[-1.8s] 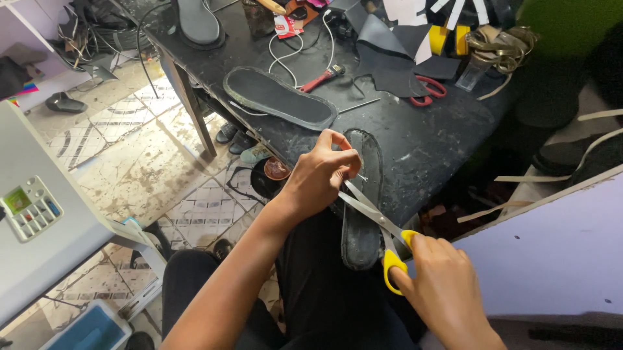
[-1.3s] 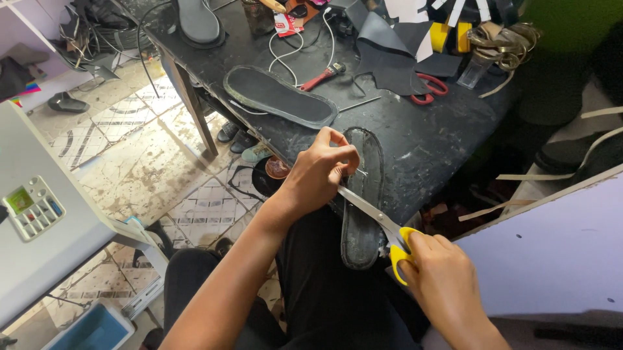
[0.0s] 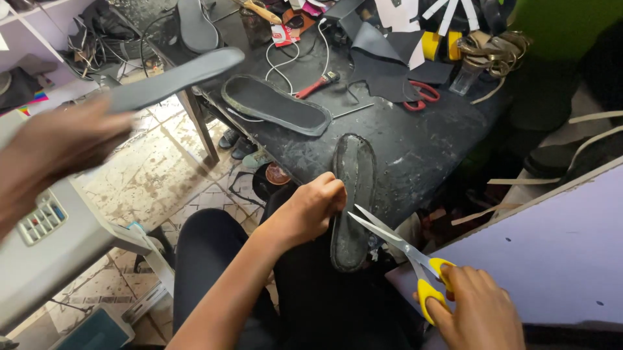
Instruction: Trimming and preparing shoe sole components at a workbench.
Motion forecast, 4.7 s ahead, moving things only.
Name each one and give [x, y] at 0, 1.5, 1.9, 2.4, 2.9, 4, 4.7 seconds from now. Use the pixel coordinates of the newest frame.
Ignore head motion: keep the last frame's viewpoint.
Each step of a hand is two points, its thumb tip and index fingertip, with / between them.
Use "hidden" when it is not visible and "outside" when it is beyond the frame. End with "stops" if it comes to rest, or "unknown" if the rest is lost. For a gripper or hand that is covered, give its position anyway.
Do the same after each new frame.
yellow-handled scissors: [409, 251] [392, 244] [417, 234] [445, 222] [460, 228] [417, 230] [401, 230]
grey stitched insole: [353, 201] [353, 201] [353, 201] [351, 194] [352, 181] [367, 168] [367, 168]
left hand: [332, 211]/[339, 201] [334, 211]/[338, 206] [300, 184]/[302, 185] [343, 244]/[341, 239] [360, 248]/[351, 209] [346, 179]/[361, 166] [342, 190]/[353, 178]
right hand: [422, 298]/[444, 272] [406, 281]/[415, 256] [435, 277]/[442, 255] [417, 265]/[427, 245] [430, 264]/[441, 247] [414, 275]/[443, 258] [396, 270]/[427, 253]

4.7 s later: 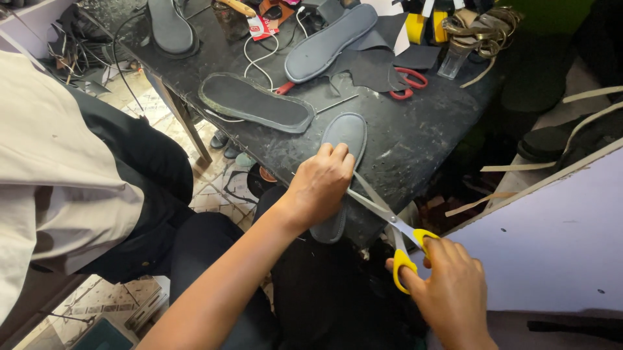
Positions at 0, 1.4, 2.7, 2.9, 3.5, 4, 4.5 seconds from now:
yellow-handled scissors: [396, 224] [438, 211] [405, 228] [405, 229] [398, 230] [389, 223] [392, 225]
left hand: [333, 186]/[343, 172] [312, 154]/[306, 144] [340, 183]/[348, 173] [341, 183]/[350, 174] [338, 185]/[347, 178] [337, 188]/[349, 176] [337, 191]/[352, 175]
right hand: [392, 265]/[423, 246] [442, 253]/[450, 238] [412, 270]/[433, 249] [407, 269]/[433, 253] [411, 272]/[425, 254] [394, 263]/[413, 257] [402, 264]/[415, 261]

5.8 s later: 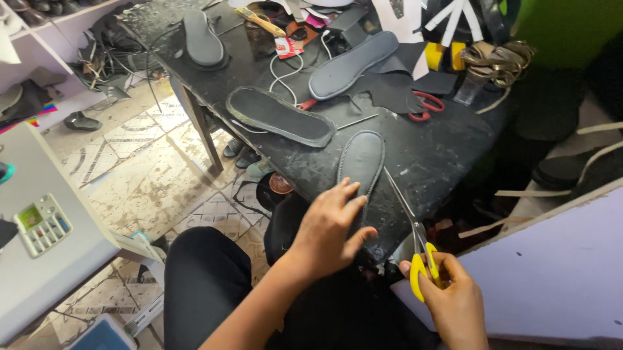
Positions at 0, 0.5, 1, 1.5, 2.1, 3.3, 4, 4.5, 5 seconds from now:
yellow-handled scissors: [417, 231] [418, 145] [398, 151] stops
grey stitched insole: [357, 180] [356, 177] [346, 174] [343, 174] [344, 175] [313, 167] [359, 136] [352, 143] [365, 142]
left hand: [370, 229]/[363, 200] [368, 220]/[363, 182] [338, 214]/[339, 191] [331, 212]/[335, 186] [331, 214]/[337, 188] [284, 209]/[294, 195] [323, 227]/[331, 198] [328, 230]/[336, 206] [213, 115]/[212, 113]
right hand: [415, 270]/[420, 262] [407, 188]/[427, 171] [347, 159]/[350, 154] [363, 150]/[358, 152] [367, 150]/[362, 153] [404, 153]/[394, 153] [372, 153]/[343, 136] [338, 161]/[332, 152] [351, 150]/[341, 152]

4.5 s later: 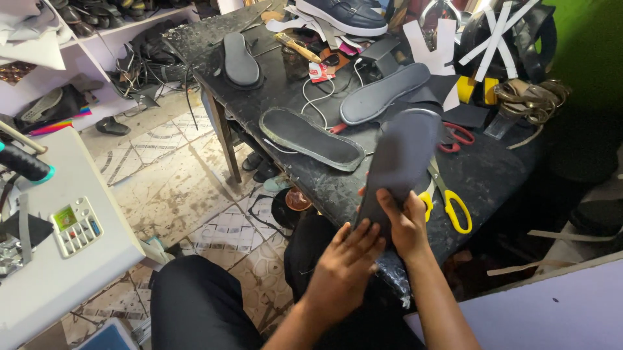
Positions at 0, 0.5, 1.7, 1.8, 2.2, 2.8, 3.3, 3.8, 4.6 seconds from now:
grey stitched insole: [397, 175] [412, 175] [412, 176] [413, 179] [412, 177] [449, 250] [393, 272] [390, 271] [387, 270]
black sole with rough rim: [311, 139] [311, 139] [326, 137] [322, 138] [273, 156] [325, 239] [359, 246] [364, 254] [369, 254]
left hand: [368, 260]/[379, 236] [253, 133]/[250, 130] [288, 121]/[277, 110] [289, 123]/[274, 119] [220, 138]/[278, 121] [265, 202]/[338, 183] [326, 212]/[388, 216] [327, 218]/[384, 220] [356, 232]/[379, 226]
right hand: [382, 191]/[373, 180] [399, 182]/[384, 183] [403, 179]/[386, 182] [406, 180]/[396, 179] [401, 179]/[413, 164] [447, 248]/[436, 218] [363, 298]/[429, 247] [358, 293]/[426, 245] [357, 290]/[419, 244]

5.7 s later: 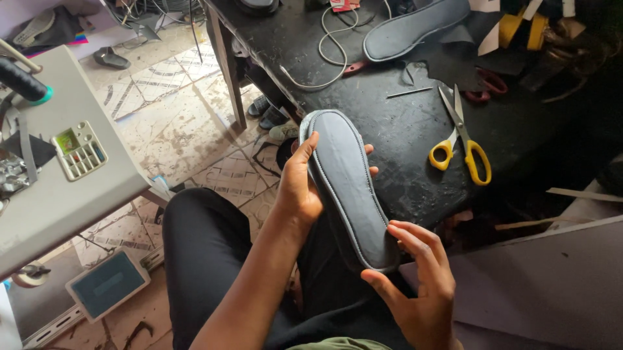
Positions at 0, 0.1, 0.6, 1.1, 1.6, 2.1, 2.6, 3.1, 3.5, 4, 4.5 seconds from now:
grey stitched insole: [352, 190] [351, 190] [347, 190] [350, 191] [352, 192] [376, 221] [331, 202] [332, 150] [355, 129] [350, 125] [349, 137]
black sole with rough rim: [343, 192] [341, 192] [338, 193] [346, 190] [348, 191] [368, 218] [329, 198] [330, 147] [352, 127] [347, 123] [345, 135]
left hand: [313, 132]/[352, 133] [311, 131]/[351, 132] [307, 131]/[348, 131] [303, 131]/[369, 130] [316, 143]/[368, 131] [357, 184]/[374, 191] [340, 150]/[338, 144] [354, 113]/[343, 107] [360, 106]/[346, 97] [358, 88]/[351, 61] [317, 178]/[312, 171]
right hand: [364, 270]/[391, 229] [368, 270]/[390, 227] [367, 271]/[386, 230] [363, 291]/[381, 255] [367, 300]/[382, 266] [406, 224]/[388, 215] [348, 186]/[340, 179] [376, 121]/[372, 132] [384, 95]/[375, 95] [383, 81]/[382, 78] [388, 78]/[387, 75]

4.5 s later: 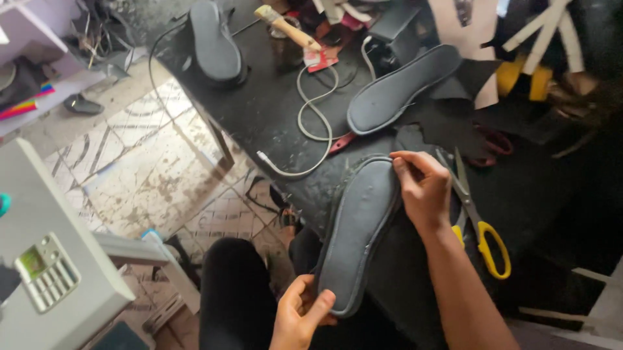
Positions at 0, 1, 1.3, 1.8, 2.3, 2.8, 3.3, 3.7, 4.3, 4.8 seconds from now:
grey stitched insole: [357, 235] [351, 186] [346, 201] [346, 202] [344, 200] [337, 197] [341, 202] [338, 216] [330, 223] [335, 220]
black sole with rough rim: [352, 233] [350, 186] [345, 201] [344, 203] [342, 200] [337, 199] [339, 201] [335, 213] [328, 219] [333, 215]
left hand: [326, 289]/[318, 274] [320, 212]/[318, 184] [290, 219]/[286, 207] [306, 255]/[311, 253] [295, 250]/[298, 250] [272, 227]/[283, 225] [278, 241]/[288, 243] [299, 264]/[287, 258] [279, 263]/[276, 239] [269, 241]/[274, 225]
right hand: [396, 162]/[394, 157] [397, 152]/[400, 140] [396, 154]/[399, 145] [397, 153]/[400, 145] [402, 155]/[402, 146] [406, 154]/[413, 165] [407, 151]/[410, 162] [402, 159]/[400, 163] [401, 175]/[390, 159] [414, 204]/[415, 192]

